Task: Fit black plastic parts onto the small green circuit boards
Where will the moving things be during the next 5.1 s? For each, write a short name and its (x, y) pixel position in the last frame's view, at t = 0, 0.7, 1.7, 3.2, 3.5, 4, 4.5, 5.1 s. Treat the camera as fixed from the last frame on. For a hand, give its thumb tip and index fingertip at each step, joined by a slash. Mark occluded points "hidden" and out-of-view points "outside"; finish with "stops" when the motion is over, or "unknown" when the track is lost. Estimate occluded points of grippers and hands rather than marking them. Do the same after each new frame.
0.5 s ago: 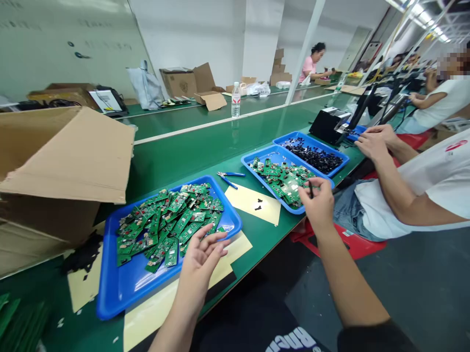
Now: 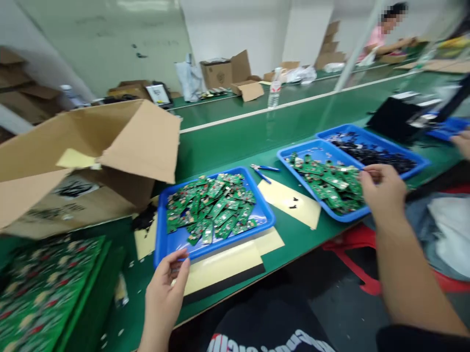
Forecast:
small green circuit board: hidden (192, 237) (216, 259) (228, 281) stops
thin black plastic strip: (330, 213) (280, 246) (232, 237) hidden hidden hidden (282, 250) (282, 246)
left hand: (190, 260)/(186, 252) (188, 248)/(191, 242) (213, 284)/(216, 266) (230, 262)/(232, 246) (229, 262)/(233, 247) (228, 258)/(232, 250) (223, 257)/(227, 246) (229, 260)/(232, 264)
right hand: (359, 174)/(360, 173) (275, 232)/(275, 227) (226, 243)/(229, 233) (236, 259)/(222, 256) (236, 258)/(224, 253) (234, 256)/(227, 249) (238, 253)/(231, 257) (237, 251)/(231, 255)

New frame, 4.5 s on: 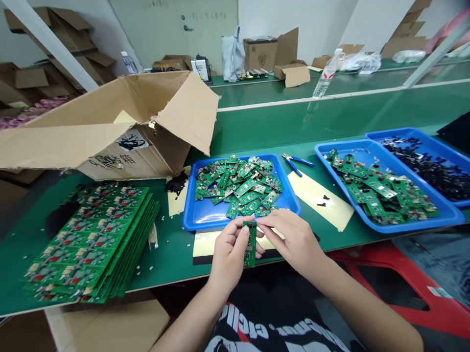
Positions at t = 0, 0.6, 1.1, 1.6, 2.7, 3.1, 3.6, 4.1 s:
small green circuit board: (250, 244) (252, 245) (247, 227) (251, 226) (250, 234) (252, 237) (250, 231) (249, 228)
thin black plastic strip: (314, 235) (316, 231) (293, 230) (272, 228) (261, 238) (261, 247) (286, 239) hidden
left hand: (250, 226)/(253, 219) (256, 230)/(257, 236) (251, 226)/(259, 221) (247, 234)/(258, 220) (247, 239)/(255, 231) (247, 241)/(258, 233) (253, 243)/(245, 221) (253, 240)/(247, 217)
right hand: (266, 227)/(257, 229) (266, 224)/(259, 227) (262, 231)/(253, 215) (343, 222)/(329, 209) (263, 241)/(263, 241) (260, 245)/(262, 244) (267, 237)/(260, 246) (265, 231)/(259, 236)

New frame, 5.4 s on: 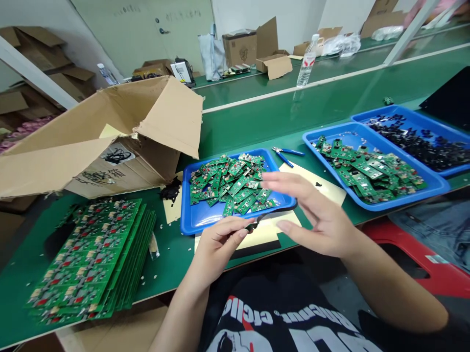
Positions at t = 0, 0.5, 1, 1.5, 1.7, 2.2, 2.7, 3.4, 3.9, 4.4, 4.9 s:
small green circuit board: (250, 226) (251, 229) (252, 233) (248, 234) (249, 240) (255, 246) (257, 246) (247, 235) (253, 242) (247, 213) (249, 216)
thin black plastic strip: (270, 217) (293, 243) (261, 236) (256, 242) (261, 241) (275, 229) (283, 225) (288, 226) (278, 222) (278, 220) (270, 222)
left hand: (249, 234)/(256, 224) (251, 248)/(268, 244) (239, 236)/(248, 230) (235, 234)/(251, 234) (239, 237)/(253, 238) (242, 242)/(259, 247) (244, 247)/(262, 247) (233, 241)/(246, 244) (236, 247)/(253, 251) (248, 234)/(244, 207) (246, 222)/(247, 202)
right hand: (281, 222)/(266, 194) (295, 200)/(280, 200) (263, 235)/(247, 231) (263, 243)/(251, 231) (266, 239)/(252, 229) (262, 231)/(256, 238) (262, 241)/(260, 246) (266, 236)/(267, 241) (258, 236)/(262, 237) (256, 222)/(248, 227) (257, 214)/(250, 203)

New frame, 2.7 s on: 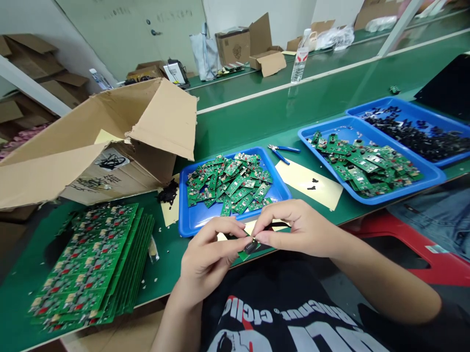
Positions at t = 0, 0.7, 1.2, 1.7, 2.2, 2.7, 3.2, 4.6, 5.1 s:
small green circuit board: (250, 246) (241, 236) (246, 243) (240, 214) (243, 216) (251, 232) (253, 226) hidden hidden
thin black plastic strip: (276, 224) (281, 225) (271, 221) (271, 220) (264, 221) (271, 219) (277, 217) hidden hidden
left hand: (238, 248)/(255, 247) (228, 242)/(240, 245) (230, 248)/(246, 252) (242, 235)/(237, 208) (241, 223)/(241, 202) (245, 223)/(245, 209) (243, 214)/(242, 207) (198, 256)/(190, 250) (221, 219)/(217, 217)
right hand: (255, 242)/(254, 246) (259, 236)/(261, 241) (251, 236)/(256, 237) (249, 222)/(241, 228) (250, 214)/(244, 203) (253, 213)/(253, 222) (264, 230)/(266, 210) (291, 191)/(291, 189) (253, 233)/(253, 234)

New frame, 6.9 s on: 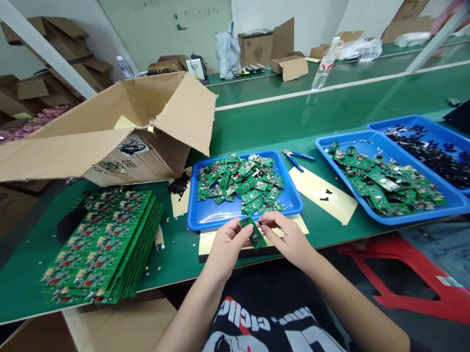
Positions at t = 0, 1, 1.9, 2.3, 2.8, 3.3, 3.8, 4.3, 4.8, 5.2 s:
small green circuit board: (253, 233) (254, 240) (271, 247) (270, 247) (261, 247) (260, 252) (262, 237) (263, 232) (257, 233) (258, 238)
thin black plastic strip: (269, 225) (280, 231) hidden hidden hidden hidden (266, 233) (266, 235) (266, 238) (263, 241)
left hand: (256, 225)/(257, 226) (257, 230)/(259, 235) (270, 234)/(270, 222) (268, 231)/(270, 223) (261, 228)/(269, 224) (264, 235)/(266, 246) (263, 241)/(275, 230) (258, 238)/(268, 219) (255, 237)/(258, 225) (262, 244)/(261, 227)
right hand: (265, 228)/(260, 225) (268, 233)/(264, 228) (275, 229)/(271, 233) (273, 230)/(269, 233) (274, 229)/(266, 230) (276, 230)/(268, 234) (314, 207)/(299, 193) (273, 237)/(257, 223) (271, 240)/(262, 232) (264, 240)/(267, 244)

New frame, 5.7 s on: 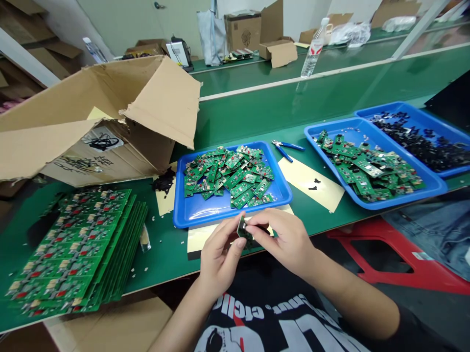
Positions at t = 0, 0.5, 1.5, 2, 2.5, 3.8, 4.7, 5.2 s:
small green circuit board: (245, 230) (237, 236) (247, 226) (246, 228) (243, 230) (245, 221) (251, 234) (252, 229)
thin black plastic strip: hidden hidden (264, 230) (260, 239) (252, 233) hidden (274, 194) hidden
left hand: (242, 239)/(247, 216) (230, 226)/(246, 230) (247, 236)/(252, 215) (239, 232)/(246, 223) (238, 231)/(239, 222) (244, 231)/(245, 209) (244, 227)/(247, 212) (246, 218)/(248, 210)
right hand: (251, 229)/(247, 232) (254, 222)/(245, 224) (279, 194)/(267, 186) (263, 229)/(248, 226) (256, 235)/(247, 226) (252, 224)/(249, 217) (270, 199)/(266, 200) (258, 227)/(256, 201)

